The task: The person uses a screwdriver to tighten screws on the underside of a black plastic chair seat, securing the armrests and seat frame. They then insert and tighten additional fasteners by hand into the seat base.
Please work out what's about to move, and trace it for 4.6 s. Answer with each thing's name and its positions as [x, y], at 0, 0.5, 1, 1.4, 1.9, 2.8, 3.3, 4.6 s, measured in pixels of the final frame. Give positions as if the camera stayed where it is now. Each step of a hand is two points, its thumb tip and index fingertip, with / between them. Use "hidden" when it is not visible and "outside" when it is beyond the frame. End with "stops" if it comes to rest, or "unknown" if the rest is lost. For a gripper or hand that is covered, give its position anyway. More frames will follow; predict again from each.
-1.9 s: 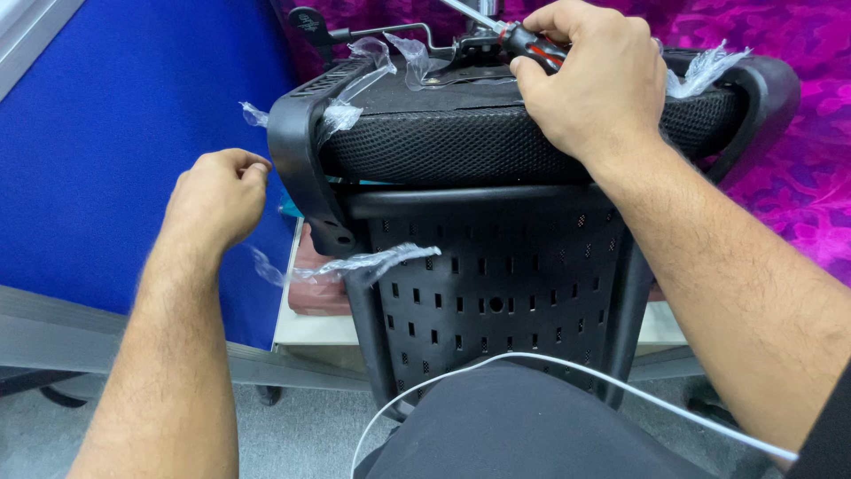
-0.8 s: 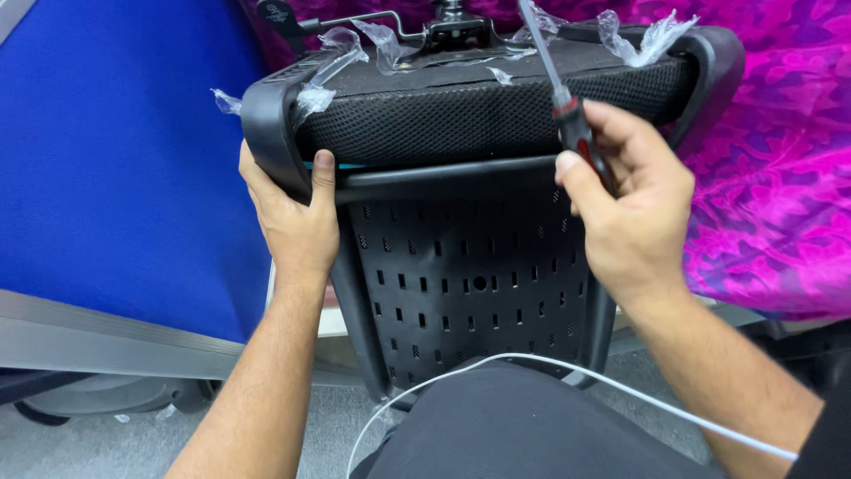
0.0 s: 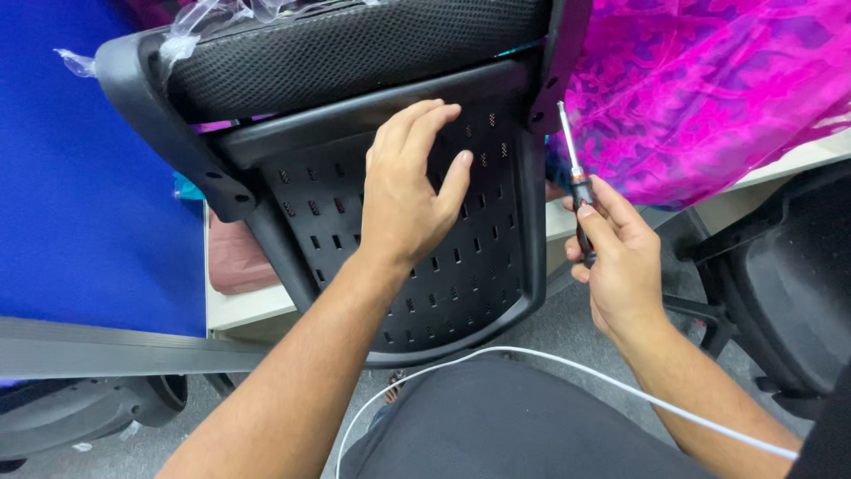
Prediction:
red and black screwdriver: [580, 189] [573, 171] [572, 157] [571, 153] [567, 149] [578, 148] [585, 162] [587, 153]
left hand: [462, 164]/[449, 112] [517, 119]/[509, 58] [524, 129]/[509, 46] [523, 111]/[509, 70] [526, 103]/[506, 68] [521, 113]/[505, 74] [541, 82]/[502, 66] [536, 90]/[500, 75]
right hand: [584, 208]/[583, 176] [587, 184]/[565, 160] [594, 161]/[573, 170] [586, 156]/[570, 172] [576, 160]/[559, 157] [609, 153]/[569, 150] [611, 165]/[574, 165] [587, 167]/[593, 132]

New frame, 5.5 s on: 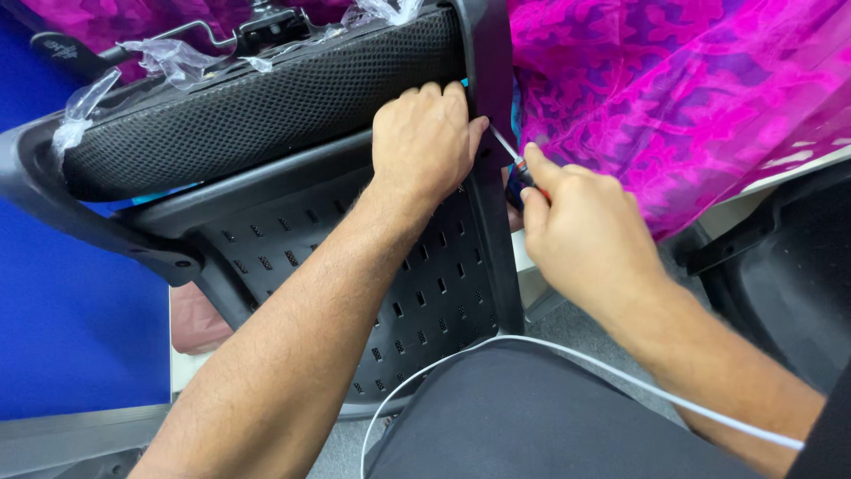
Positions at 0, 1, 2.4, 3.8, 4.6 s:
right hand: [541, 188]/[527, 160] [542, 187]/[520, 162] [547, 185]/[528, 161] [544, 183]/[526, 155] [524, 179]/[509, 159]

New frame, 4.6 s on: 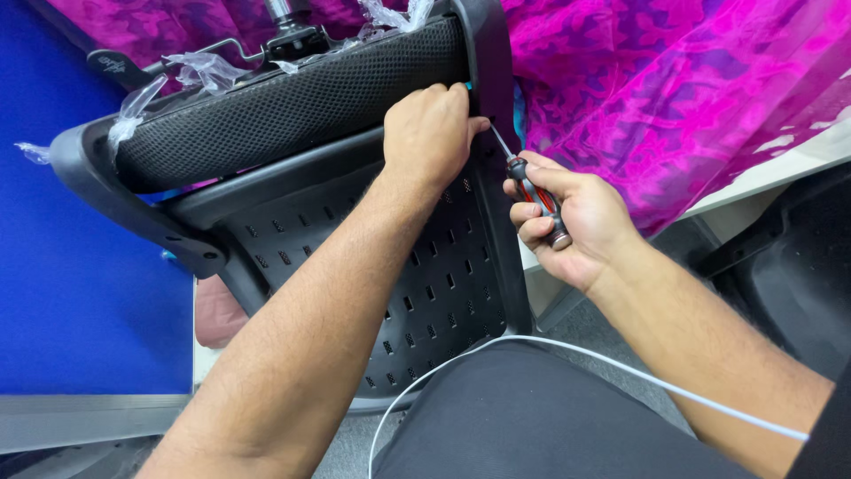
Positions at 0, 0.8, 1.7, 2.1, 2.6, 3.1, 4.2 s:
red and black screwdriver: [521, 173] [512, 175] [504, 166] [508, 156] [514, 165] [512, 165] [507, 162]
left hand: [487, 125]/[456, 113] [498, 137]/[519, 149] [486, 124]/[506, 134] [485, 121]/[508, 129] [487, 121]/[512, 131] [487, 119]/[509, 129] [475, 114]/[497, 122]
right hand: [523, 174]/[510, 158] [535, 184]/[528, 176] [504, 204]/[515, 156] [510, 174]/[504, 154] [507, 192]/[503, 164] [511, 184]/[506, 144] [503, 187]/[512, 147]

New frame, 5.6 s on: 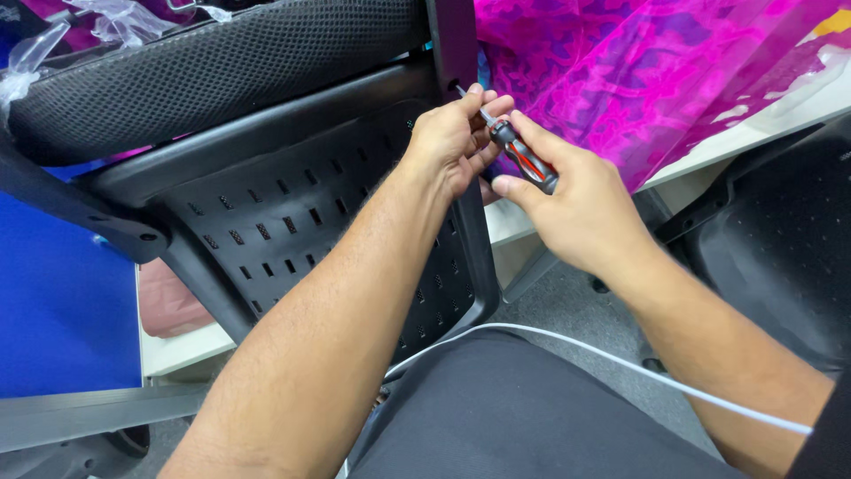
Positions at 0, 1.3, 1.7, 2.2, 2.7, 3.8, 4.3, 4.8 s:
red and black screwdriver: [505, 136] [508, 137] [500, 138] [497, 137] [490, 144] [498, 192] [499, 187] [509, 178]
left hand: [476, 84]/[494, 94] [470, 89]/[492, 99] [461, 90]/[489, 91] [459, 88]/[488, 88] [463, 85]/[492, 84] [475, 148]/[486, 152] stops
right hand: [510, 157]/[529, 101] [512, 173]/[511, 124] [512, 161]/[503, 138] [524, 140]/[497, 138] [521, 149]/[496, 145] [516, 200]/[497, 199] [527, 189]/[501, 198] [532, 174]/[507, 183]

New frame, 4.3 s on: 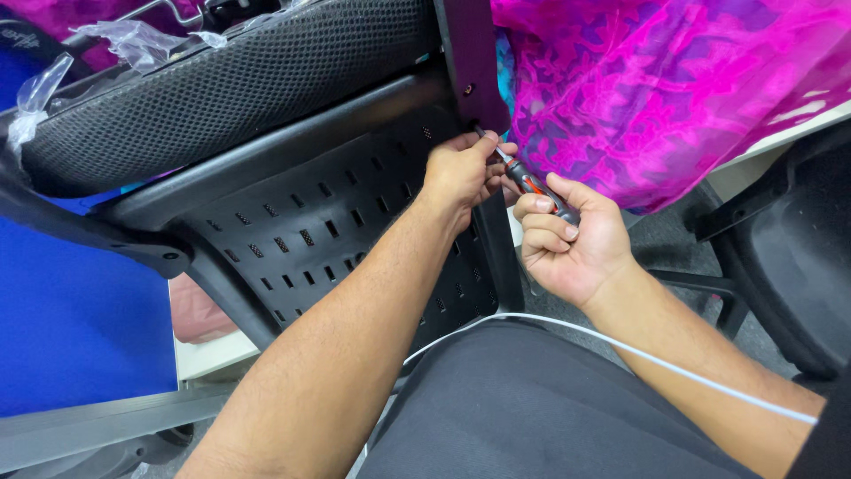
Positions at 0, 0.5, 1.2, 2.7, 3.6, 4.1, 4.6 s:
right hand: [549, 175]/[521, 185] [555, 159]/[527, 169] [524, 190]/[521, 159] [541, 174]/[517, 173] [524, 175]/[522, 139] [527, 160]/[522, 144] [521, 166]/[514, 147]

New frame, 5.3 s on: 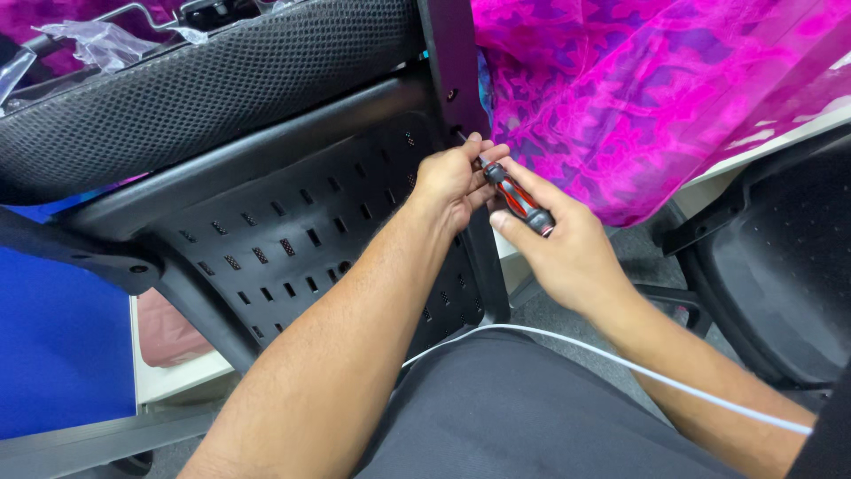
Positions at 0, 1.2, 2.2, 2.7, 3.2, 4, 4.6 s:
right hand: [514, 203]/[515, 169] [515, 192]/[494, 176] [495, 208]/[504, 178] [505, 202]/[506, 161] [502, 207]/[500, 175] [510, 191]/[502, 179] [502, 200]/[499, 180]

